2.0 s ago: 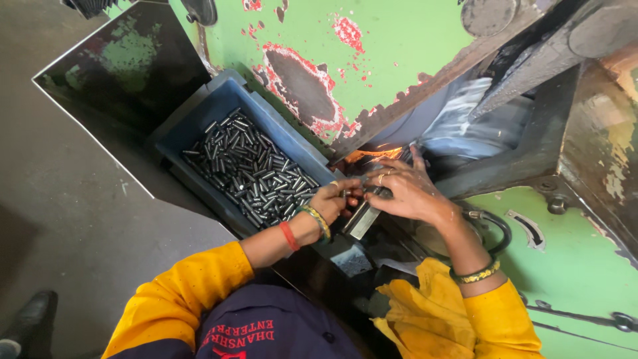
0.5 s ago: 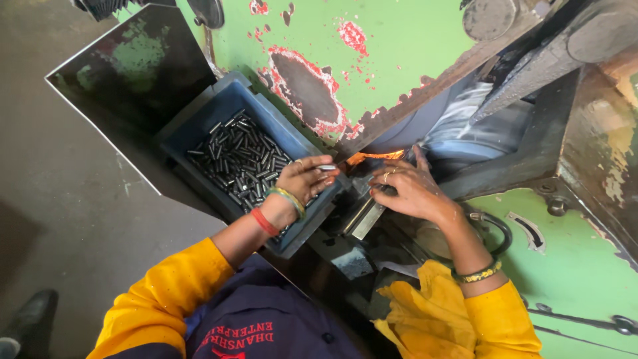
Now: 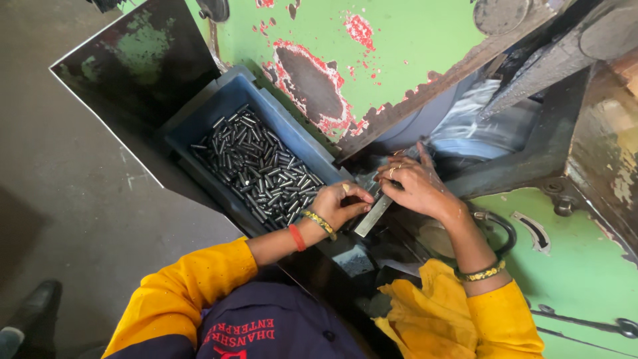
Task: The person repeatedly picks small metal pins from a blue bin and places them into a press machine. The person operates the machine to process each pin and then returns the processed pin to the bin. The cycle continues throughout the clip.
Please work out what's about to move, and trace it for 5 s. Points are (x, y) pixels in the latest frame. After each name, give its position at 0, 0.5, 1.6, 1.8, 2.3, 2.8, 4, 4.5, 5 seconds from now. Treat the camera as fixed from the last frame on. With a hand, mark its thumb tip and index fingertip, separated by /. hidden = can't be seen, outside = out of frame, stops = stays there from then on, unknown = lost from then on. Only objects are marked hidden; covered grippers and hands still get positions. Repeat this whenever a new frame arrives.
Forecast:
handful of small metal pins: hidden hidden hidden hidden (276, 160) (339, 187) (306, 174) (346, 188) (346, 190)
left hand: (366, 209)/(367, 200) (362, 176)/(364, 166) (301, 161)/(300, 146) (303, 162)/(303, 154) (285, 144)/(287, 159) (350, 197)/(345, 192) (311, 177)/(316, 165) (361, 199)/(360, 194) (352, 181)/(359, 176)
right hand: (384, 186)/(381, 181) (377, 193)/(376, 182) (382, 194)/(380, 187) (381, 196)/(379, 188) (376, 194)/(374, 186) (380, 188)/(377, 180) (378, 193)/(375, 182) (382, 189)/(379, 180) (373, 196)/(376, 182)

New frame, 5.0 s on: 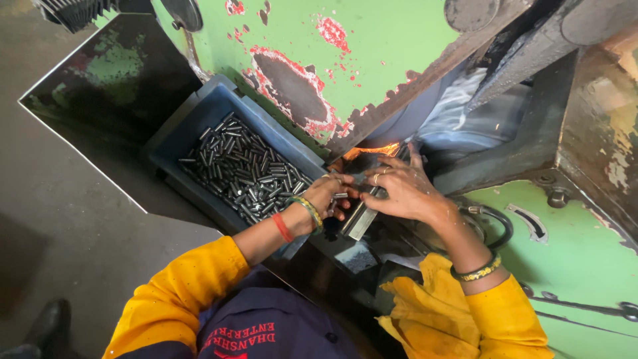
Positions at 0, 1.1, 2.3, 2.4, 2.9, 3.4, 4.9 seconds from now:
handful of small metal pins: (340, 195) (352, 194) hidden hidden (276, 182) (322, 195) (352, 206)
left hand: (345, 186)/(352, 180) (355, 200)/(356, 194) (347, 190)/(355, 194) (347, 186)/(358, 193) (283, 168)/(285, 157) (323, 200)/(331, 182) (354, 212)/(353, 202)
right hand: (367, 201)/(369, 185) (378, 188)/(375, 182) (360, 198)/(361, 184) (358, 208)/(360, 191) (364, 199)/(366, 190) (369, 194)/(367, 189) (372, 191)/(370, 186)

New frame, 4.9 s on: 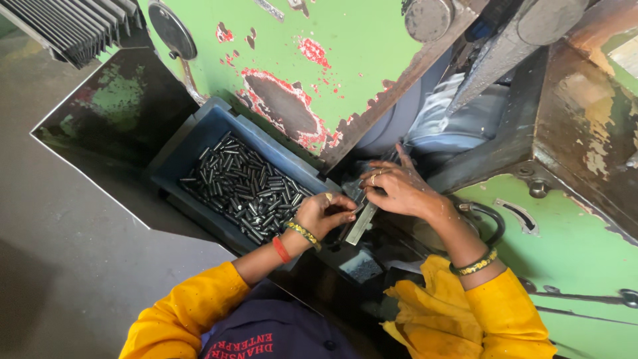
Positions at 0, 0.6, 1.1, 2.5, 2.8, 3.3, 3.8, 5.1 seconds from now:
handful of small metal pins: hidden hidden hidden hidden (259, 177) (291, 187) (339, 200) (328, 197)
left hand: (353, 217)/(352, 207) (354, 190)/(367, 188) (297, 219)/(282, 198) (286, 186)/(280, 183) (260, 154)/(270, 162) (299, 183)/(304, 178) (358, 205)/(357, 200) (331, 190)/(340, 180)

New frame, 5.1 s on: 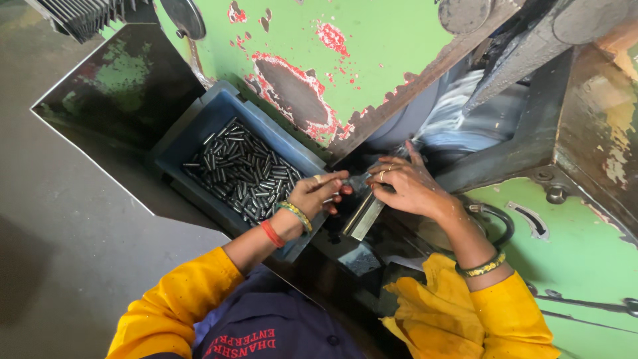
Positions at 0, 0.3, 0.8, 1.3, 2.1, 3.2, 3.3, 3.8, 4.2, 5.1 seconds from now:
handful of small metal pins: (334, 191) (352, 191) (348, 194) (325, 182) (344, 200) (349, 198) (350, 201) (360, 206) hidden hidden
left hand: (338, 185)/(347, 175) (349, 196)/(357, 185) (368, 198)/(369, 194) (321, 174)/(331, 162) (364, 202)/(363, 195) (358, 203)/(357, 194) (362, 207)/(359, 199) (352, 210)/(358, 200) (359, 210)/(358, 199) (294, 215)/(286, 191)
right hand: (377, 192)/(371, 185) (377, 190)/(373, 184) (376, 187)/(374, 181) (374, 195)/(370, 187) (381, 187)/(377, 182) (378, 191)/(374, 184) (379, 190)/(375, 184) (381, 178)/(377, 174) (362, 208)/(364, 181) (375, 197)/(374, 188)

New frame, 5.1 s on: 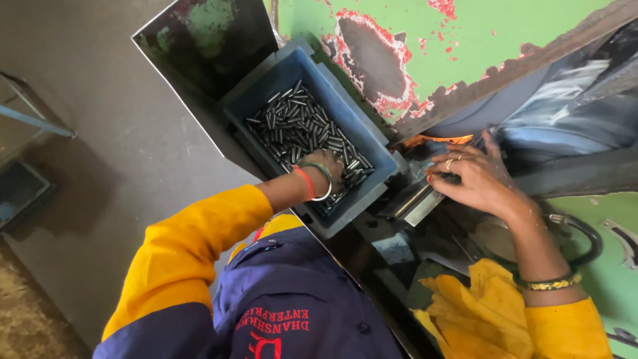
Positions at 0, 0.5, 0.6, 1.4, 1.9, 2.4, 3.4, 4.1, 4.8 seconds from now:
handful of small metal pins: hidden hidden hidden (401, 163) (418, 189) (409, 169) hidden hidden hidden
left hand: (342, 187)/(337, 162) (335, 167)/(337, 166) (333, 168)/(341, 161) (419, 173)/(419, 165) (413, 196)/(424, 185) (420, 173)/(429, 156) (360, 164)/(359, 162) (368, 166)/(370, 161) (377, 155)/(376, 151)

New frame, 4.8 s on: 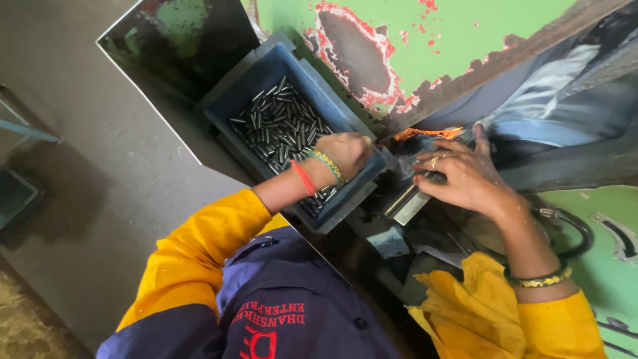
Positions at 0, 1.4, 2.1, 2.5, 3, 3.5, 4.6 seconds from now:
left hand: (363, 155)/(363, 150) (364, 162)/(366, 157) (343, 172)/(352, 165) (368, 169)/(367, 160) (412, 182)/(420, 178) (323, 166)/(322, 163) (360, 158)/(364, 154)
right hand: (420, 188)/(420, 174) (420, 189)/(417, 176) (426, 177)/(421, 171) (428, 174)/(423, 168) (420, 180)/(420, 166) (426, 180)/(422, 173) (421, 184)/(417, 174)

